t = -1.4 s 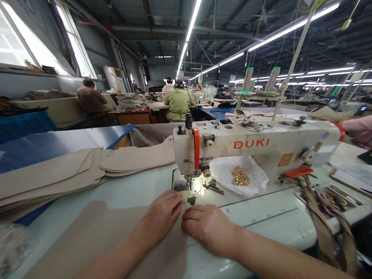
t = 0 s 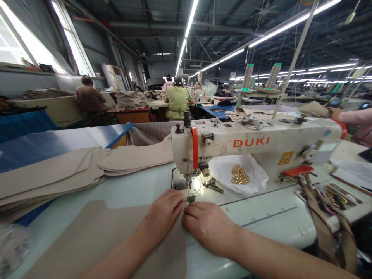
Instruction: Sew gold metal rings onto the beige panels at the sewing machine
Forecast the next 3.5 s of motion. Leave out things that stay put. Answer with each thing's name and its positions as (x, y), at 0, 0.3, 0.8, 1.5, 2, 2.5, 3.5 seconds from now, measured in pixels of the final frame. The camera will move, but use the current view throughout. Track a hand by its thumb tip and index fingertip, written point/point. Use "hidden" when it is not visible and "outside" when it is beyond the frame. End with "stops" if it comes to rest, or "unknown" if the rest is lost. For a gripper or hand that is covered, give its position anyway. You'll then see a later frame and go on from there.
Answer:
beige panel: (113, 242) (111, 243) (113, 243) (131, 219) (133, 216) (127, 228) (122, 228)
left hand: (183, 200)/(185, 207) (182, 201)/(184, 208) (182, 201)/(186, 205) (188, 186)/(191, 190) (187, 185)/(191, 189) (185, 190)/(191, 188) unknown
right hand: (185, 226)/(187, 228) (186, 220)/(185, 215) (187, 218)/(186, 214) (192, 200)/(191, 198) (192, 199)/(190, 196) (192, 206)/(191, 205) (192, 206)/(192, 205)

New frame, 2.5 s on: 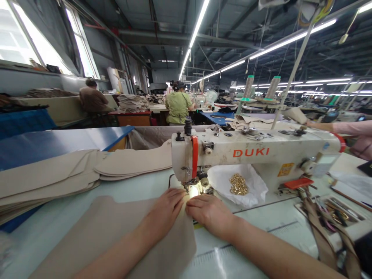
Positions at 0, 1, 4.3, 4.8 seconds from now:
beige panel: (119, 239) (114, 239) (139, 169) (139, 169)
beige panel: (42, 172) (42, 172) outside (52, 222)
right hand: (189, 217)/(188, 215) (190, 217)/(190, 215) (182, 227)/(179, 233) (182, 228)/(179, 232)

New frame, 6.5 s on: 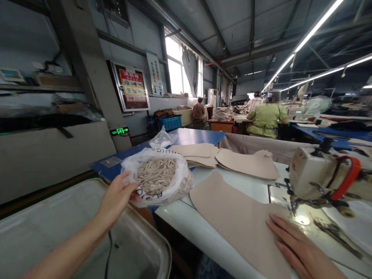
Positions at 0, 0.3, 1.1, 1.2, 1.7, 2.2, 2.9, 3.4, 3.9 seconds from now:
beige panel: (241, 221) (242, 220) (242, 221) (242, 222) (242, 220) (240, 220) (239, 224) (242, 207) (247, 201)
plastic bag of beige fabric tabs: (157, 177) (161, 168) (157, 174) (158, 168) (158, 173) stops
small beige fabric tab: hidden hidden hidden hidden hidden hidden (237, 193) (268, 191) (274, 193)
left hand: (143, 180)/(133, 171) (142, 155)/(135, 144) (149, 184)/(155, 181) (149, 172)/(155, 170) (156, 181)/(158, 183) (166, 173)/(167, 176) (234, 192)/(235, 190) (274, 196)/(272, 194) (281, 197)/(275, 197)
right hand: (280, 245)/(267, 223) (279, 244)/(267, 224) (279, 245)/(267, 223) (280, 245)/(268, 224) (280, 245)/(268, 223) (279, 243)/(267, 223) (281, 244)/(263, 223) (300, 246)/(281, 231) outside

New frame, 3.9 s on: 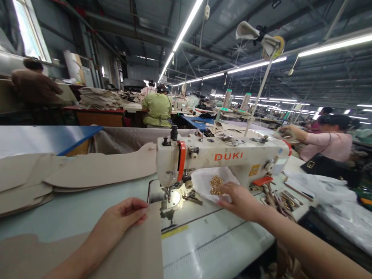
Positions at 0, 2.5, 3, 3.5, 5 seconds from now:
beige panel: (99, 252) (94, 257) outside stops
small beige fabric tab: (143, 208) (141, 209) (152, 213) (151, 216) (150, 219)
gold metal ring: hidden hidden (196, 200) (158, 214) (155, 218)
left hand: (149, 209)/(147, 209) (147, 212)/(148, 212) (152, 220)/(153, 222) (146, 219)/(149, 226) (157, 216)/(157, 212)
right hand: (220, 199)/(216, 192) (214, 185)/(211, 189) (199, 204)/(194, 205) (158, 217)/(159, 216) (155, 217)/(160, 217)

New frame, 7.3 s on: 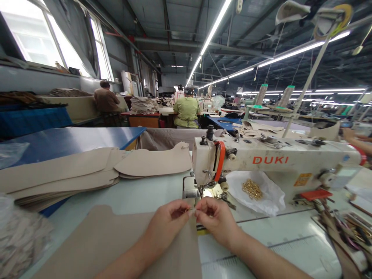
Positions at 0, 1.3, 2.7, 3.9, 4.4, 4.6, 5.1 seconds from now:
beige panel: (122, 245) (122, 264) (128, 259) (130, 248) (126, 255) (124, 257) (131, 248)
small beige fabric tab: (193, 210) (194, 208) (198, 214) (198, 215) (197, 210) (196, 209) (200, 205)
left hand: (193, 212)/(193, 214) (191, 215)/(195, 216) (194, 212)/(195, 221) (197, 212)/(198, 219) (196, 214)/(198, 221) (195, 215)/(199, 221) (198, 212)/(202, 213)
right hand: (195, 213)/(197, 217) (197, 213)/(200, 214) (200, 235)/(204, 234) (200, 237)/(203, 243) (199, 232)/(198, 232) (198, 232)/(198, 230) (201, 226)/(201, 225)

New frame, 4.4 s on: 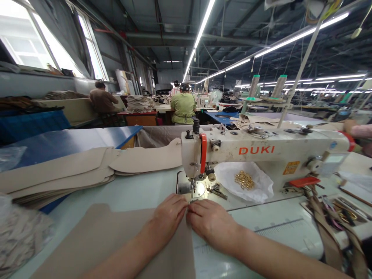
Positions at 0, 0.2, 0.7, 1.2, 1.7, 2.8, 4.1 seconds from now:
beige panel: (119, 244) (118, 247) (124, 238) (138, 220) (140, 215) (133, 227) (137, 224)
small beige fabric tab: (188, 201) (188, 201) (191, 197) (193, 190) (194, 188) (194, 192) (194, 189)
left hand: (187, 206)/(189, 212) (186, 207)/(190, 212) (189, 203)/(193, 205) (193, 191)/(196, 195) (193, 189)/(196, 192) (191, 198)/(196, 197) (192, 191)/(197, 190)
right hand: (189, 222)/(190, 221) (189, 222)/(189, 220) (193, 217)/(192, 215) (196, 205)/(196, 204) (196, 202)/(195, 202) (196, 210)/(196, 209) (197, 204)/(195, 203)

